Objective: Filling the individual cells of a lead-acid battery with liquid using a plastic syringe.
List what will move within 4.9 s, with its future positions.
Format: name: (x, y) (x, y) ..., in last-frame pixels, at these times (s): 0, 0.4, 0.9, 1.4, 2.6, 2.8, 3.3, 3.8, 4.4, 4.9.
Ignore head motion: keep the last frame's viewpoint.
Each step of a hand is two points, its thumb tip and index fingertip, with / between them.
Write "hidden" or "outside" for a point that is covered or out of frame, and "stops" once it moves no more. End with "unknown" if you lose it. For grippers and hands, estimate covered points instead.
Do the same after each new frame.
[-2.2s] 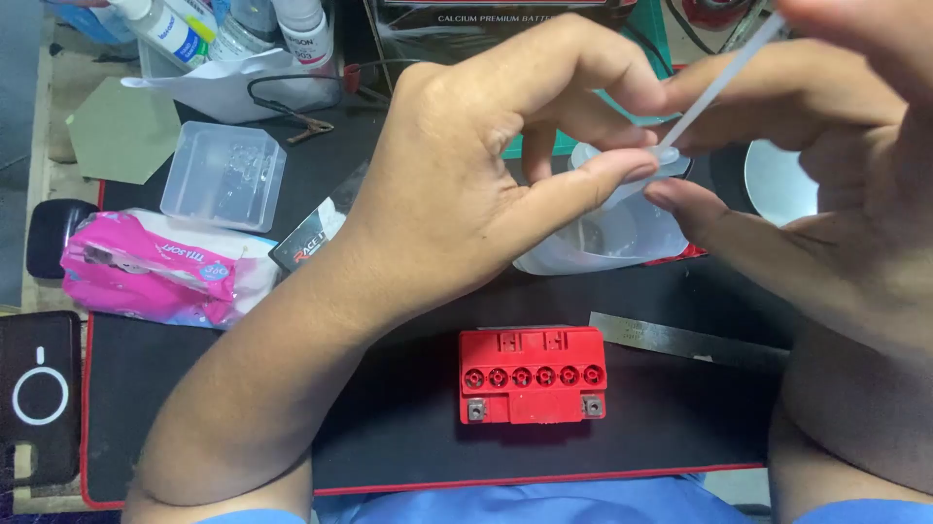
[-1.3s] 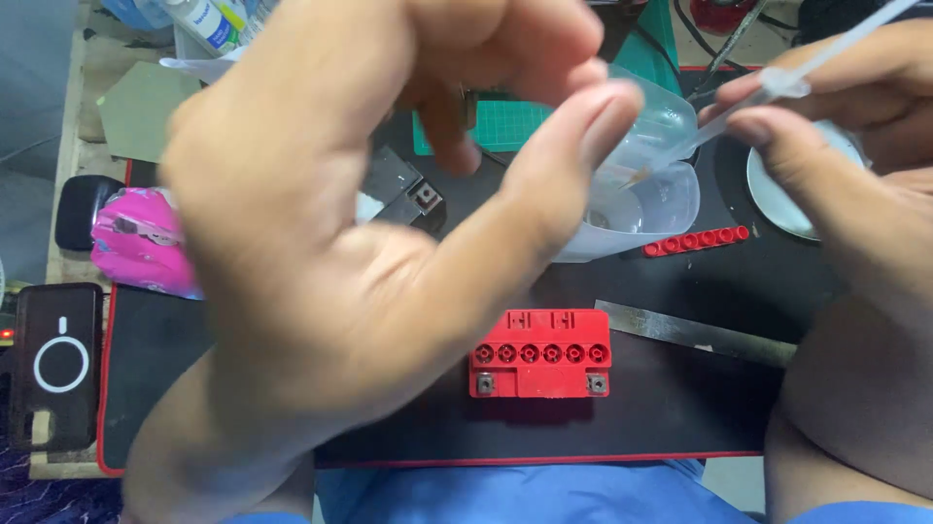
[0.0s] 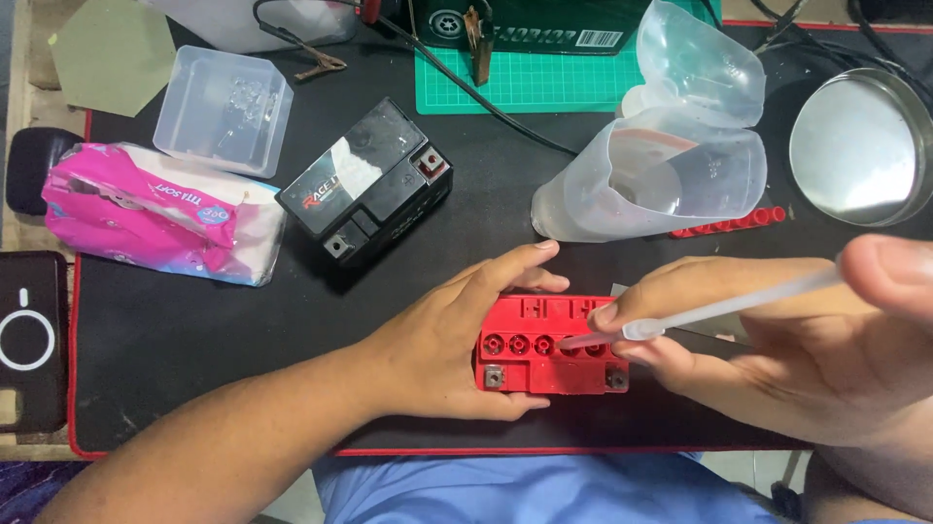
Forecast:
clear plastic syringe: (641, 330) (611, 341) (608, 361) (604, 361) (600, 360) (599, 360) (599, 362) (595, 363) (589, 361) (580, 360)
left hand: (539, 411)/(550, 250) (532, 396)/(548, 255) stops
right hand: (691, 322)/(630, 332) (700, 312)/(600, 351) (619, 385)/(605, 354) (633, 379)/(599, 355) (622, 383)/(600, 351) (618, 382)/(601, 349) (604, 377)/(598, 358) (600, 381)/(664, 369) (621, 384)/(634, 361) (615, 388)/(610, 374)

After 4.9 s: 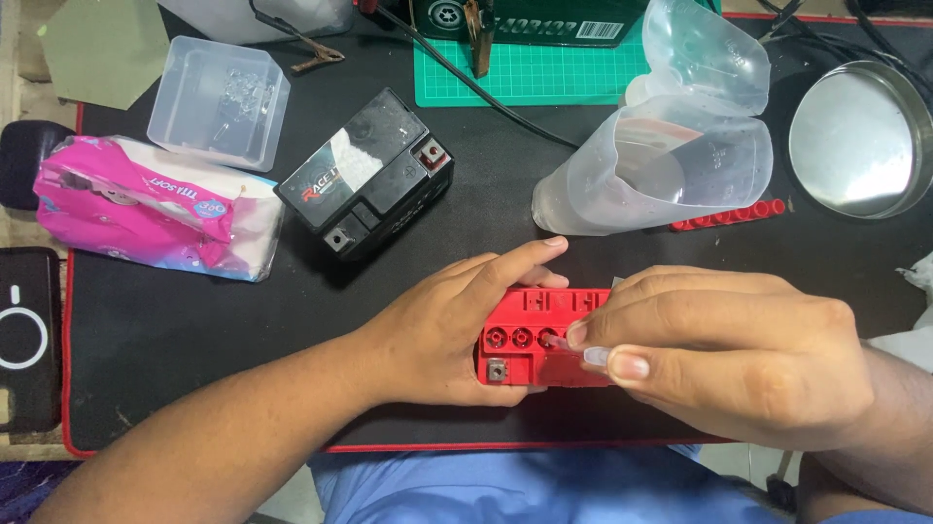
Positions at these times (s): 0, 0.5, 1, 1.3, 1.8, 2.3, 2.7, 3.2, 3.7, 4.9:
clear plastic syringe: (586, 351) (581, 354) (586, 348) (726, 363) outside outside (924, 52) (827, 66) (770, 84) (717, 123)
left hand: (534, 390)/(556, 247) (530, 389)/(555, 248) (537, 420)/(561, 246) (510, 450)/(505, 205) unknown
right hand: (621, 379)/(618, 364) (610, 389)/(608, 375) (618, 376)/(610, 357) (717, 379)/(790, 346) unknown

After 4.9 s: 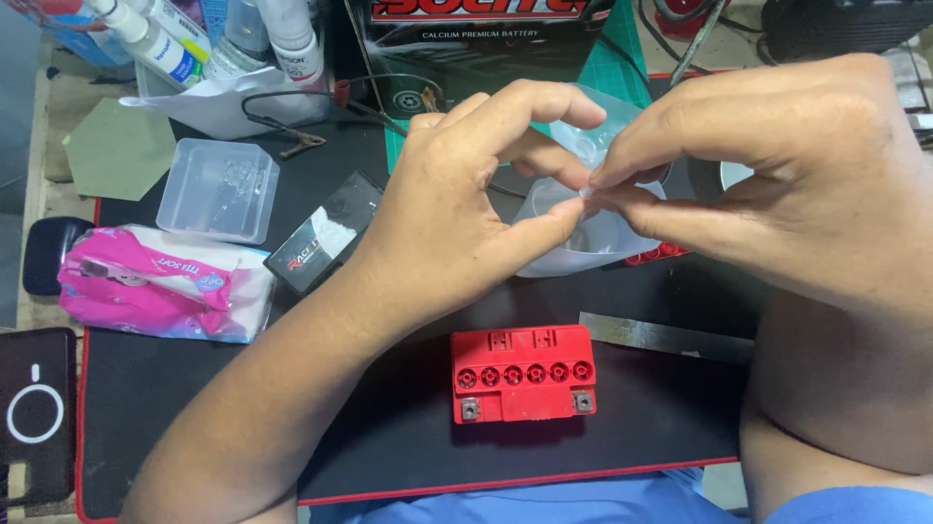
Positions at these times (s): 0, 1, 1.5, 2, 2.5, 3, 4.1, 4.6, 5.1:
left hand: (581, 205)/(590, 125) (581, 195)/(584, 157) (588, 201)/(580, 165) (591, 204)/(580, 172) (594, 204)/(574, 175) (595, 205)/(574, 178) (593, 202)/(571, 170) stops
right hand: (598, 183)/(595, 184) (602, 164)/(604, 168) (619, 145)/(616, 133) (606, 137)/(631, 111) (607, 123)/(639, 91) (615, 123)/(650, 88) (620, 142)/(674, 95) (625, 140)/(684, 89) (634, 145)/(698, 90)

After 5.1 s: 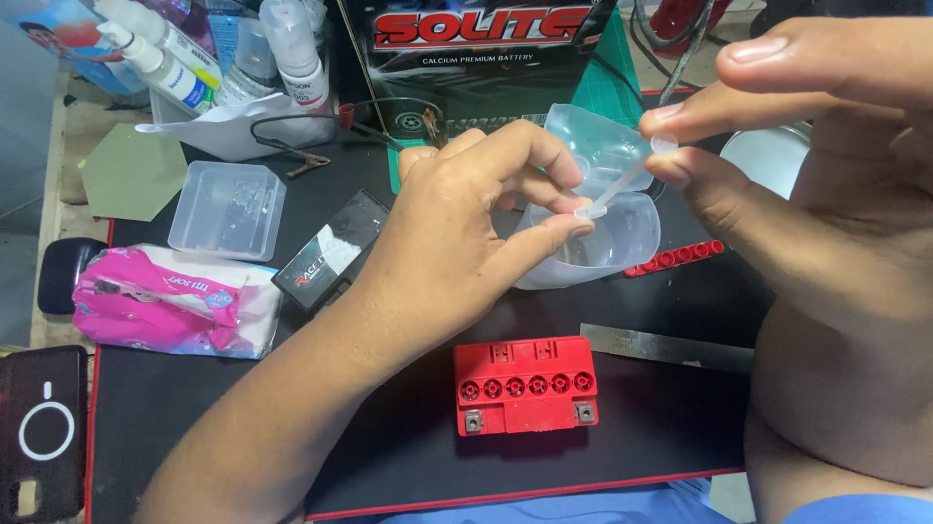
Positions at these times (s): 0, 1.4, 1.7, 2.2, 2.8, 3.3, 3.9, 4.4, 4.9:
clear plastic syringe: (590, 211) (606, 186) (625, 200) (672, 210) (575, 429) (568, 401) (582, 371) hidden hidden
left hand: (589, 222)/(567, 196) (605, 205)/(587, 152) (612, 216)/(593, 172) (609, 234)/(593, 171) (510, 315)/(529, 248) (512, 369)/(522, 327) (550, 401)/(551, 399) (534, 433)/(513, 414) (537, 440)/(488, 411)
right hand: (631, 166)/(690, 116) (614, 195)/(760, 30) (631, 232)/(811, 64) (670, 188)/(686, 130) (582, 430)/(745, 453) (582, 420)/(687, 420) (639, 403)/(613, 350) (588, 338)/(622, 328) (556, 396)/(603, 411)

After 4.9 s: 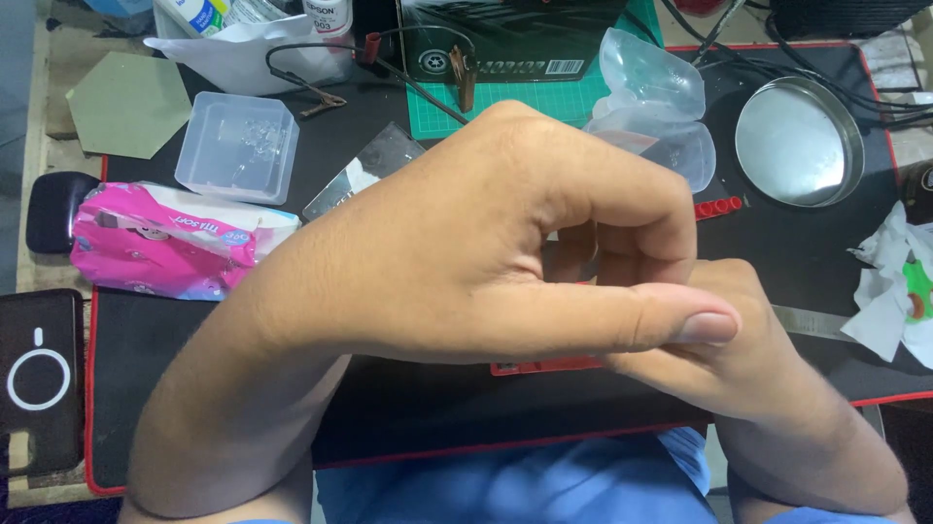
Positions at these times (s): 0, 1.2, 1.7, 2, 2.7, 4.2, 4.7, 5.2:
clear plastic syringe: hidden hidden hidden hidden hidden hidden (685, 304) (798, 102)
left hand: (675, 308)/(602, 295) (715, 328)/(621, 286) (691, 342)/(595, 280) (687, 345)/(593, 283) (665, 344)/(576, 274) (636, 346)/(581, 281) (713, 164)/(707, 180) (596, 100)/(677, 59)
right hand: (596, 334)/(642, 348) (595, 322)/(632, 335) (594, 328)/(619, 334) (594, 328)/(638, 346) (594, 336)/(620, 349) (595, 332)/(616, 351) (661, 317)/(667, 292) outside/(870, 39)

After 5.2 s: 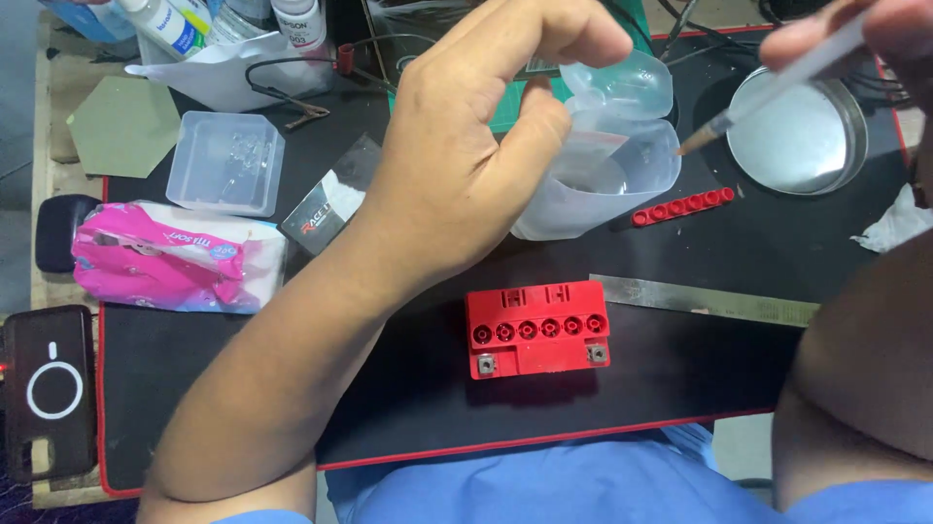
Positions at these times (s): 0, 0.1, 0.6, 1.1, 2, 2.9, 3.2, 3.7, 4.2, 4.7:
clear plastic syringe: (773, 87) (752, 84) (680, 63) (626, 97) (614, 115) (616, 124) (622, 119) (624, 126) stops
left hand: (538, 103)/(615, 57) (530, 87)/(599, 54) (622, 113)/(641, 48) (624, 117)/(635, 38) (606, 124)/(626, 76) (615, 134)/(628, 82) (612, 135)/(630, 59) (610, 130)/(617, 107) (601, 131)/(617, 103) (600, 139)/(617, 106)
right hand: (923, 88)/(844, 17) (868, 6)/(788, 51) (672, 56)/(689, 31) (645, 86)/(687, 57) (630, 97)/(619, 94) (649, 96)/(653, 87) (642, 93)/(649, 85) (677, 80)/(705, 75) (662, 80)/(713, 54) (656, 79)/(699, 57)

